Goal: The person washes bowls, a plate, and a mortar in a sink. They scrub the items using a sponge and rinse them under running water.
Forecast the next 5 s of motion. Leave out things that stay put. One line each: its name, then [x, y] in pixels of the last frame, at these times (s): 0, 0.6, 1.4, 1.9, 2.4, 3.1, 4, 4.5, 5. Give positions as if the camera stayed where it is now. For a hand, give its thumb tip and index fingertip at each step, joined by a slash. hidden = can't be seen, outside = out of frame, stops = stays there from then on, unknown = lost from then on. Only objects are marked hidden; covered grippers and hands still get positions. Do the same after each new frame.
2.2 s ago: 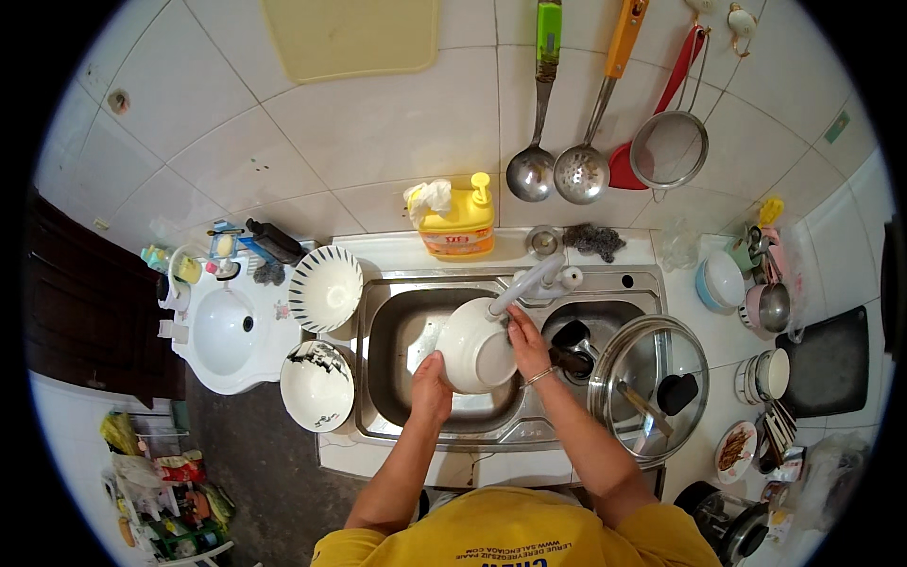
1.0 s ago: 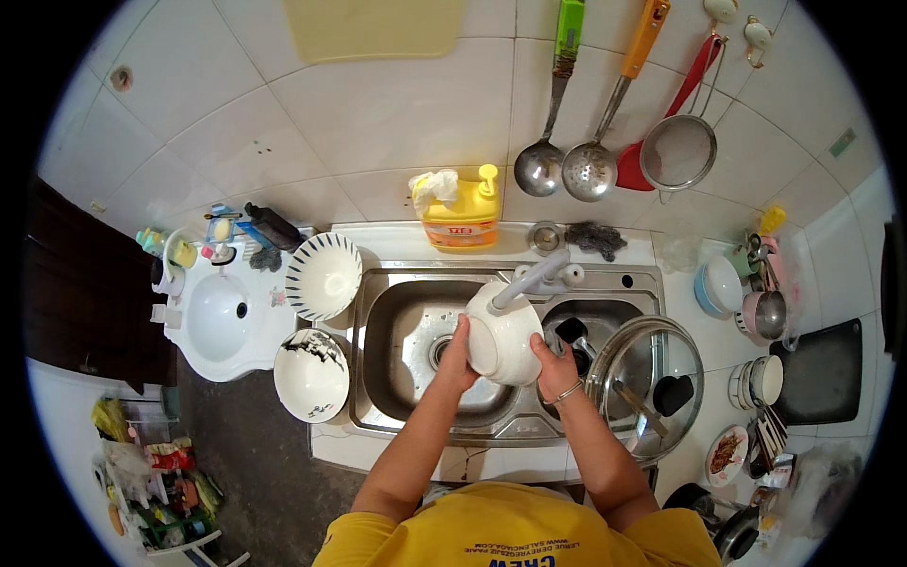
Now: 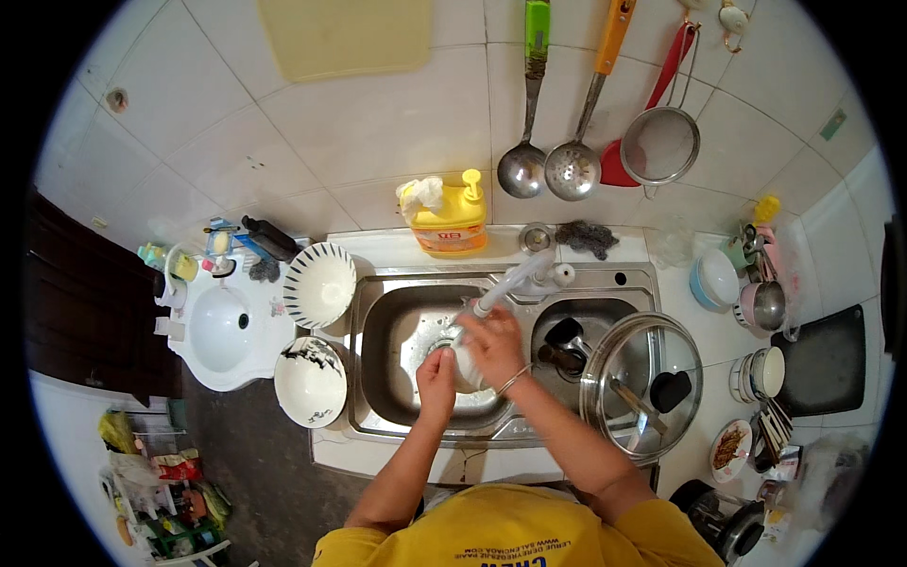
white bowl with dark blue stripes inside: [469, 354] [467, 331] [471, 342] [503, 327] [486, 358] [470, 341] [468, 352] [464, 342] [479, 353]
grey scouring sponge cloth: [469, 315] [482, 320] hidden hidden hidden hidden [488, 315] [528, 342] [507, 354]
left hand: [447, 350]/[457, 353] [428, 342]/[439, 335] [417, 346]/[435, 337] [454, 330]/[473, 322] [436, 336]/[450, 336] [420, 332]/[433, 334] [439, 336]/[446, 340] [409, 348]/[428, 337] [429, 362]/[448, 351]
right hand: [475, 334]/[471, 317] [478, 340]/[488, 307] [512, 317]/[505, 308] [537, 329]/[519, 318] [527, 341]/[519, 332] [513, 289]/[520, 270] [480, 325]/[482, 302] [513, 342]/[514, 328] [517, 343]/[498, 339]

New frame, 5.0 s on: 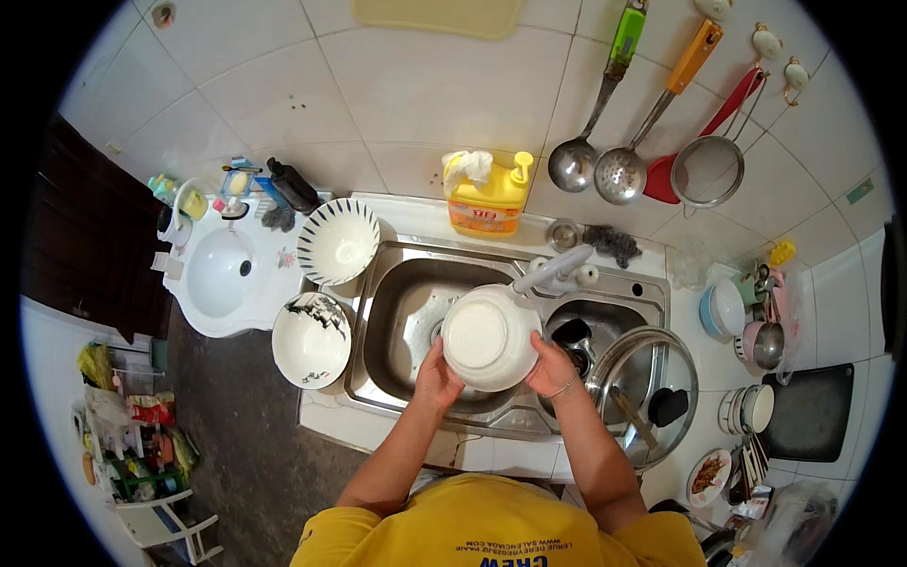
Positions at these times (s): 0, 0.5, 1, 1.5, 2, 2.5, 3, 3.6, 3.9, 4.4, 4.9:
white bowl with dark blue stripes inside: [492, 337] [496, 340] [466, 337] [462, 340] [470, 347] [365, 338] [309, 349] [309, 340] stops
grey scouring sponge cloth: [520, 343] [497, 352] [472, 362] [491, 357] [534, 338] [477, 330] [519, 339] [531, 342] [542, 338] [539, 302] hidden
left hand: [440, 338]/[460, 331] [452, 348]/[454, 341] [422, 335]/[445, 337] [427, 353]/[436, 349] [439, 371]/[431, 344] [353, 376]/[352, 368] [305, 379]/[314, 383] [357, 384]/[365, 389] [493, 349]/[499, 359] [478, 361]/[479, 365] [483, 350]/[494, 348]
right hand: [534, 333]/[514, 326] [537, 328]/[517, 321] [475, 392]/[462, 381] [489, 387]/[486, 369] [517, 341]/[518, 332] [491, 331]/[487, 323] [534, 334]/[538, 330] [544, 338]/[546, 333] [548, 337]/[553, 331] [543, 302]/[558, 280] [537, 275]/[543, 263]

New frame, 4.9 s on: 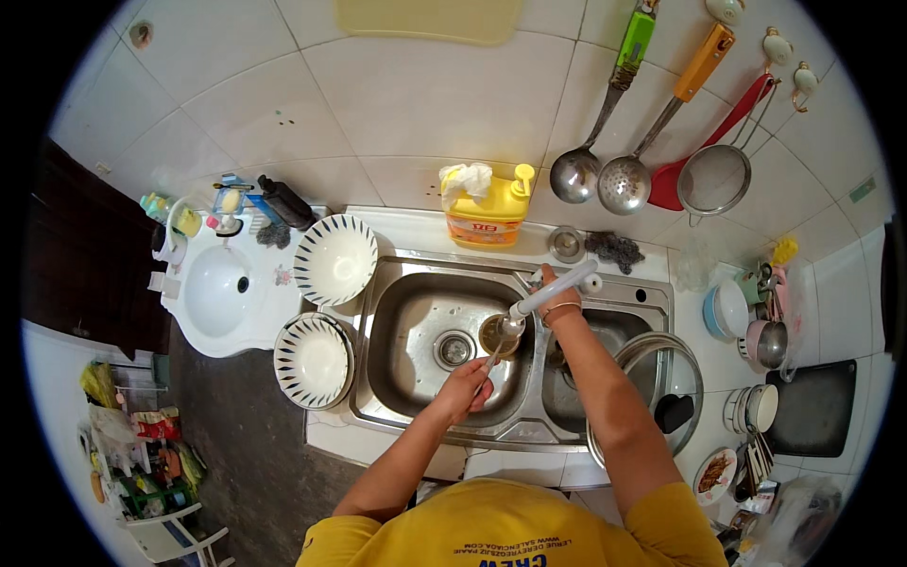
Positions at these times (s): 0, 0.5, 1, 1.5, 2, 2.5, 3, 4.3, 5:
grey scouring sponge cloth: hidden hidden hidden [507, 313] [533, 310] [578, 291] [580, 279] stops
right hand: [539, 285]/[544, 272] [537, 283]/[541, 266] [533, 288]/[543, 261] [517, 323]/[514, 313] [523, 318]/[522, 319] [579, 285]/[596, 276] [579, 287]/[594, 267] [582, 291]/[592, 265] [583, 295]/[597, 270]

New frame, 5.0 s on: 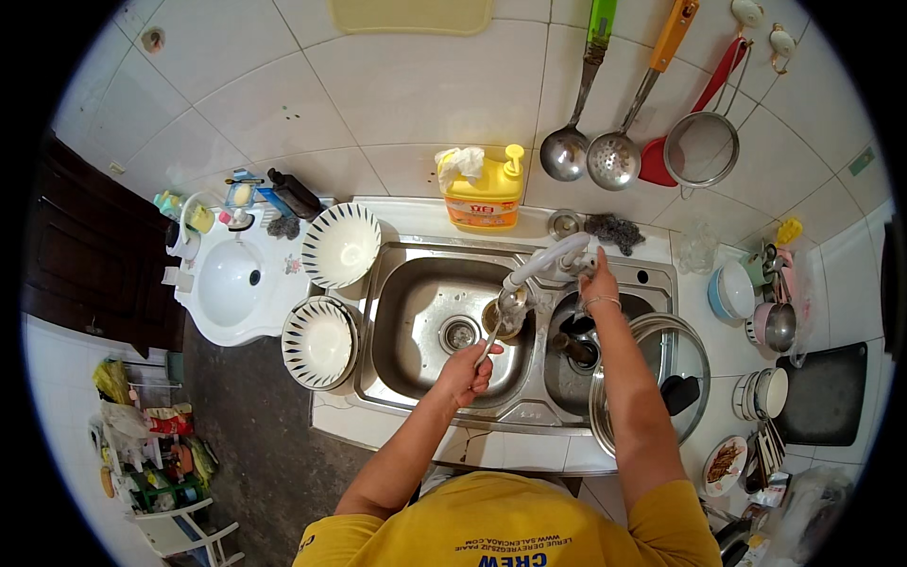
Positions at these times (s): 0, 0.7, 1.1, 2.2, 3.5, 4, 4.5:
grey scouring sponge cloth: [584, 265] [508, 307] [512, 305] [525, 300] [503, 323] hidden hidden
metal spoon: [499, 326] [495, 332] [493, 312] [504, 332] [454, 341] [433, 319] [475, 287]
brown ribbed mortar: [502, 319] [502, 319] [502, 319] [502, 319] [501, 324] [481, 341] [485, 327]
left hand: [481, 341]/[499, 351] [484, 347]/[476, 357] [483, 328]/[480, 338] [495, 340]/[506, 353] [458, 354]/[455, 361] [442, 336]/[448, 340] [456, 295]/[484, 311]
right hand: [585, 277]/[599, 253] [508, 308]/[502, 299] [514, 288]/[509, 285] [544, 280]/[533, 272] [505, 343]/[507, 335] [504, 319]/[493, 328] [483, 359]/[484, 341]

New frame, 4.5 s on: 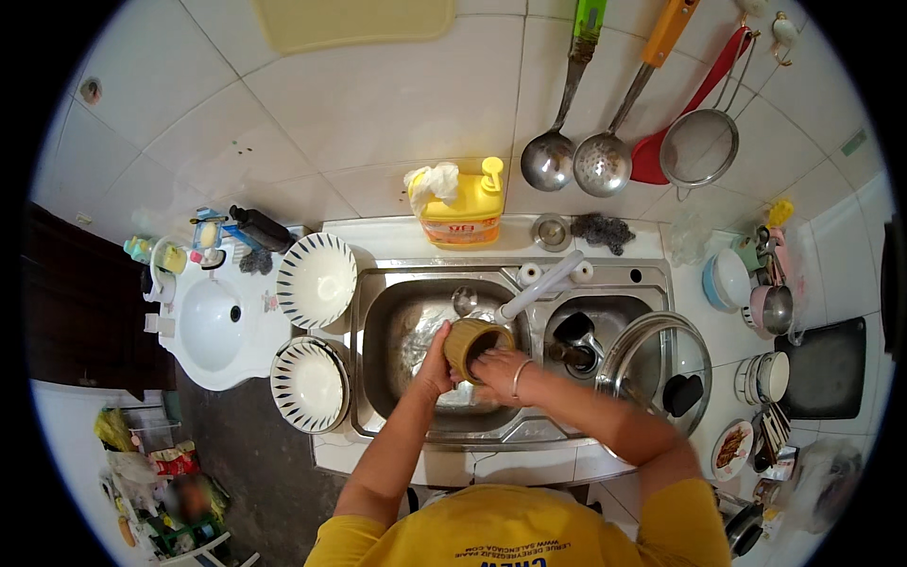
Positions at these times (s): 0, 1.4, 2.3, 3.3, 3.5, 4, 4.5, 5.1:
grey scouring sponge cloth: hidden [471, 346] hidden hidden [483, 342] [486, 327] [519, 327] [550, 327]
metal spoon: [462, 309] [467, 309] [435, 327] [440, 310] [426, 331] [431, 333] [452, 318] [480, 331]
brown ribbed mortar: [478, 350] [474, 348] [487, 335] [490, 350] [470, 348] [479, 350] [489, 354] [517, 340]
left hand: [443, 320]/[474, 333] [432, 328]/[470, 345] [449, 338]/[464, 332] [457, 332]/[470, 336] [445, 338]/[460, 333] [450, 342]/[463, 335] [465, 339]/[477, 331] [476, 355]/[485, 354]
right hand: [480, 385]/[478, 365] [469, 377]/[478, 364] [510, 311]/[492, 315] [493, 330]/[493, 321] [490, 369]/[480, 344] [490, 350]/[486, 327] [523, 327]/[503, 332] [529, 326]/[529, 325]

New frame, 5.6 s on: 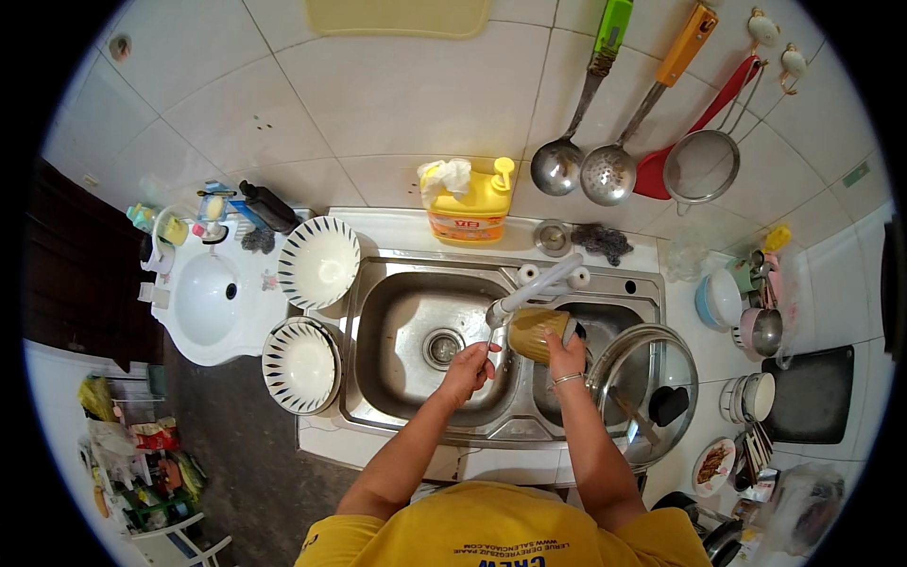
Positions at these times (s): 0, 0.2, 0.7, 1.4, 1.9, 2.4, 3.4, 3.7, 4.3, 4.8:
grey scouring sponge cloth: [570, 332] [576, 335] [552, 333] [479, 322] [478, 325] [476, 327] [488, 340] [476, 338] [481, 342] [531, 323]
metal spoon: [490, 335] [492, 335] [484, 331] [467, 370] [456, 299] [462, 381] [459, 313] [454, 307] [453, 309] [477, 395]
brown ribbed mortar: [539, 335] [544, 341] [522, 342] [482, 317] [471, 323] [480, 326] [480, 340] [474, 338] [469, 338] [480, 351]
left hand: [484, 348]/[498, 350] [487, 344]/[498, 350] [483, 341]/[484, 336] [447, 309]/[481, 329] [438, 305]/[469, 326] [441, 315]/[475, 333] [443, 315]/[471, 336] [434, 315]/[472, 323] [430, 319]/[464, 332] [461, 329]/[496, 336]
right hand: [548, 329]/[549, 323] [555, 335]/[554, 331] [531, 338]/[531, 330] [483, 347]/[492, 340] [470, 354]/[474, 340] [465, 356]/[481, 349] [478, 373]/[483, 359] [465, 372]/[478, 364] [489, 362]/[498, 361] [542, 322]/[555, 312]

